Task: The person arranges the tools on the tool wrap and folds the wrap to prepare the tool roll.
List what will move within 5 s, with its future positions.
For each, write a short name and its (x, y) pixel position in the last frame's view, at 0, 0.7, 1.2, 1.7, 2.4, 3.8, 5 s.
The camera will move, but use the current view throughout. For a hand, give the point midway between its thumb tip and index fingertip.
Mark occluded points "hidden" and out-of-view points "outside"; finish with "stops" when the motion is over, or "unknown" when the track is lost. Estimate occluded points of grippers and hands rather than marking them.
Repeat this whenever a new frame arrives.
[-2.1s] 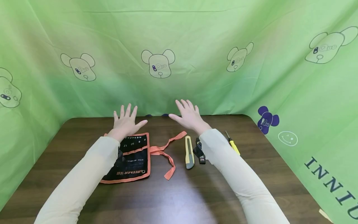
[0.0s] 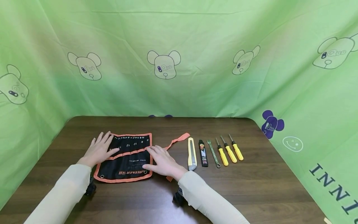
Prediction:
black tool wrap with orange trim: (126, 157) (127, 158) (127, 157) (131, 158) (136, 160) (145, 156) (147, 155)
left hand: (125, 142) (123, 146) (122, 148) (121, 153) (123, 163) (140, 161) unknown
right hand: (154, 156) (157, 165) (159, 163) (167, 157) (173, 152) (172, 150) (183, 141)

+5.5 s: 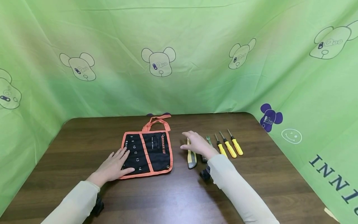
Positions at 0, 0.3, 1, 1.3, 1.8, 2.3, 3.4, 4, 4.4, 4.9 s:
yellow and gray utility knife: (191, 155) (191, 155) (191, 152) (191, 152) (190, 151) (187, 148) (174, 159) (173, 162) (170, 165) (167, 165)
right hand: (191, 140) (196, 142) (198, 148) (198, 152) (198, 152) (194, 147) (183, 158) (183, 161) (181, 166) (178, 164)

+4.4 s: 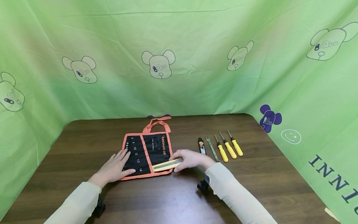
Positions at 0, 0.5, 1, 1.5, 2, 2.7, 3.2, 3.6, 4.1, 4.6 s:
yellow and gray utility knife: (170, 164) (167, 165) (162, 165) (159, 165) (160, 165) (161, 167) stops
right hand: (182, 167) (179, 165) (174, 164) (169, 166) (172, 165) (176, 167) (169, 169) (167, 169) (168, 158) (186, 137)

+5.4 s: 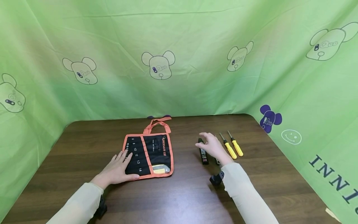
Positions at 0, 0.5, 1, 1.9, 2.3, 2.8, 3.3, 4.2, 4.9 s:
black blade case with colorful label: (203, 152) (203, 152) (202, 150) (199, 141) (196, 138) (191, 136) (180, 136) (167, 151) (161, 157)
right hand: (207, 139) (210, 144) (209, 147) (209, 144) (206, 140) (201, 136) (191, 136) (178, 151) (174, 157)

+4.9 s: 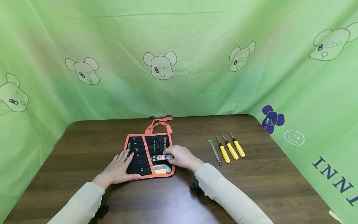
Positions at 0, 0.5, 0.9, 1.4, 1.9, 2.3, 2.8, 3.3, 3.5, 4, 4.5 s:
black blade case with colorful label: (162, 157) (161, 158) (160, 158) (160, 158) (159, 159) (158, 160) (159, 159) (161, 159) (160, 159) (155, 160) (153, 161)
right hand: (176, 158) (172, 158) (171, 157) (170, 158) (169, 160) (164, 160) (172, 153) (179, 158) (177, 158) (166, 160) (162, 160)

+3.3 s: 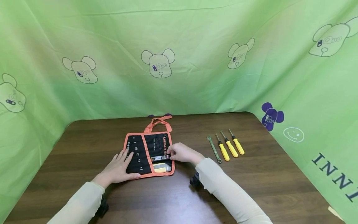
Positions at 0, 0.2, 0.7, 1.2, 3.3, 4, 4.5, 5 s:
black blade case with colorful label: (161, 158) (160, 158) (154, 159) stops
right hand: (178, 156) (176, 157) (166, 159) (161, 159) (217, 132) (220, 145) (222, 148) (219, 151)

